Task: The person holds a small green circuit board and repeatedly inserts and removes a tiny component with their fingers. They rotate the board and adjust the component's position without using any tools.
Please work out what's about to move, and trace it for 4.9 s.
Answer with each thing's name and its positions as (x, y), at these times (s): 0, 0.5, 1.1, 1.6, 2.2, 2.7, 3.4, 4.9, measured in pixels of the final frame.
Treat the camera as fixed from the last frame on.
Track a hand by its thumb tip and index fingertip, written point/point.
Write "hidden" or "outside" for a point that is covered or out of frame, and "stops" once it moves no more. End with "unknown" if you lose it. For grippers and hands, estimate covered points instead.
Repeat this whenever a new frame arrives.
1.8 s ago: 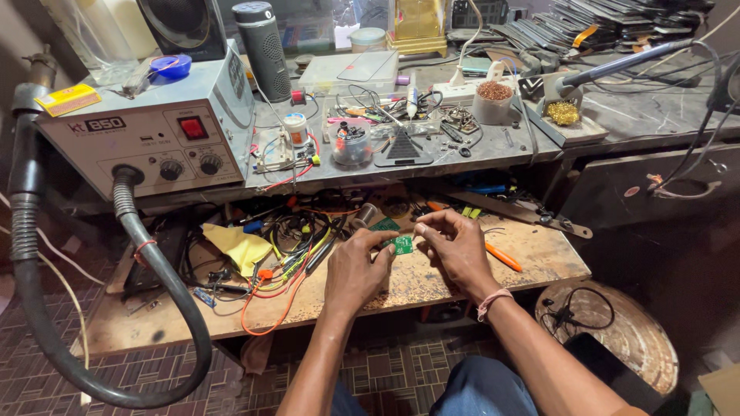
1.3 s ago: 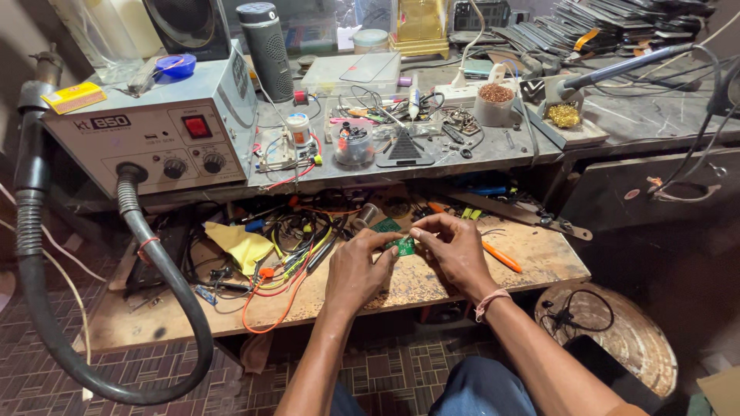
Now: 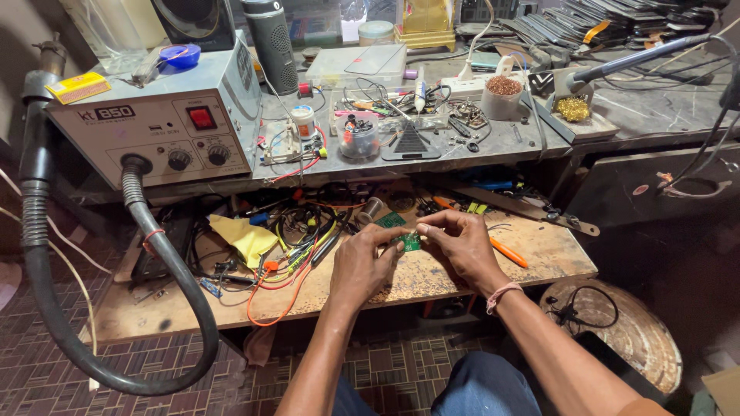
left hand: (403, 248)/(406, 233) (403, 246)/(404, 234) (404, 245)/(405, 233) (400, 244)/(403, 232) (393, 235)/(392, 226) (398, 237)/(399, 229) stops
right hand: (421, 227)/(418, 225) (428, 223)/(426, 222) (424, 225)/(425, 223) (422, 223)/(424, 223) (410, 241)/(408, 232) (415, 237)/(416, 232) stops

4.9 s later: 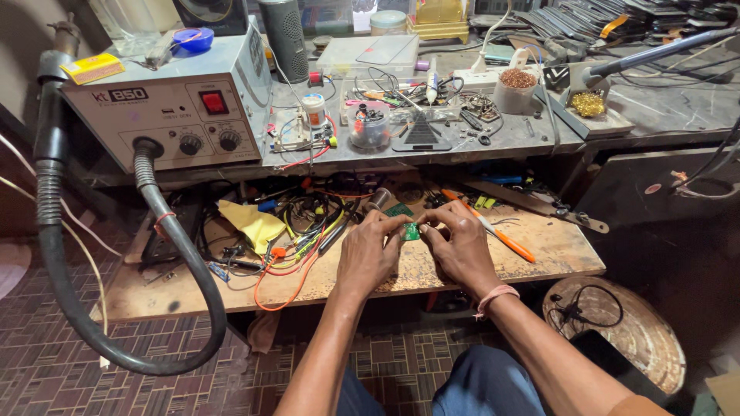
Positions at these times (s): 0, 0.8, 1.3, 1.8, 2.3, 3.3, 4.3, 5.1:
small green circuit board: (409, 231) (409, 231) (409, 232) (410, 232) (409, 232) (409, 232) (408, 234) (393, 224)
left hand: (405, 232)/(407, 219) (406, 234)/(408, 220) (406, 234)/(408, 221) (404, 234)/(408, 223) (404, 232)/(407, 221) (397, 235)/(405, 221) (406, 235)/(405, 221) (400, 228)/(397, 204)
right hand: (424, 229)/(423, 221) (416, 237)/(416, 230) (417, 237)/(418, 230) (418, 234)/(418, 229) (417, 243)/(415, 236) (420, 236)/(417, 231) (420, 232)/(418, 224) (429, 225)/(424, 216)

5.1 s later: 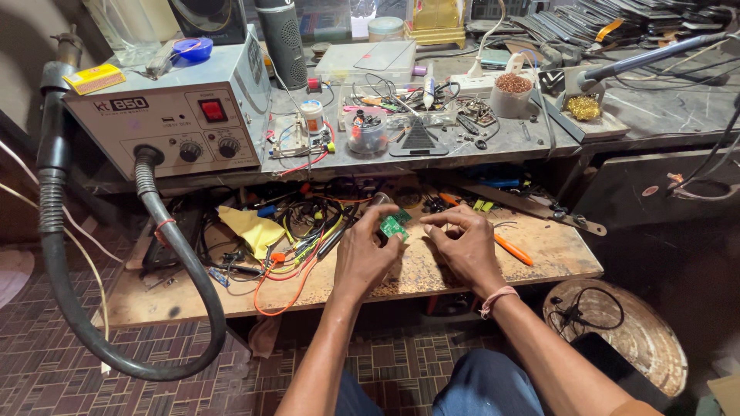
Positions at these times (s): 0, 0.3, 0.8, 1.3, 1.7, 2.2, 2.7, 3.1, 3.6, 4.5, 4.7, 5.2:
small green circuit board: (392, 228) (393, 233) (398, 235) (399, 237) (399, 238) (401, 240) (406, 234) stops
tiny electronic component: (423, 226) (423, 229) (416, 235) (418, 236) (418, 235) (417, 235) (415, 239) (416, 237) (413, 238) (421, 233) stops
left hand: (400, 232)/(396, 208) (398, 234)/(390, 230) (392, 235)/(395, 229) (375, 228)/(368, 236) (385, 224)/(374, 227) (393, 240)/(393, 230) (400, 235)/(401, 223) stops
right hand: (428, 229)/(423, 220) (427, 229)/(421, 224) (421, 236)/(417, 229) (422, 235)/(419, 230) (422, 236)/(419, 230) (423, 235)/(419, 230) (419, 241)/(416, 236) (418, 238)/(419, 233) (417, 241)/(416, 236) (424, 232)/(424, 228) stops

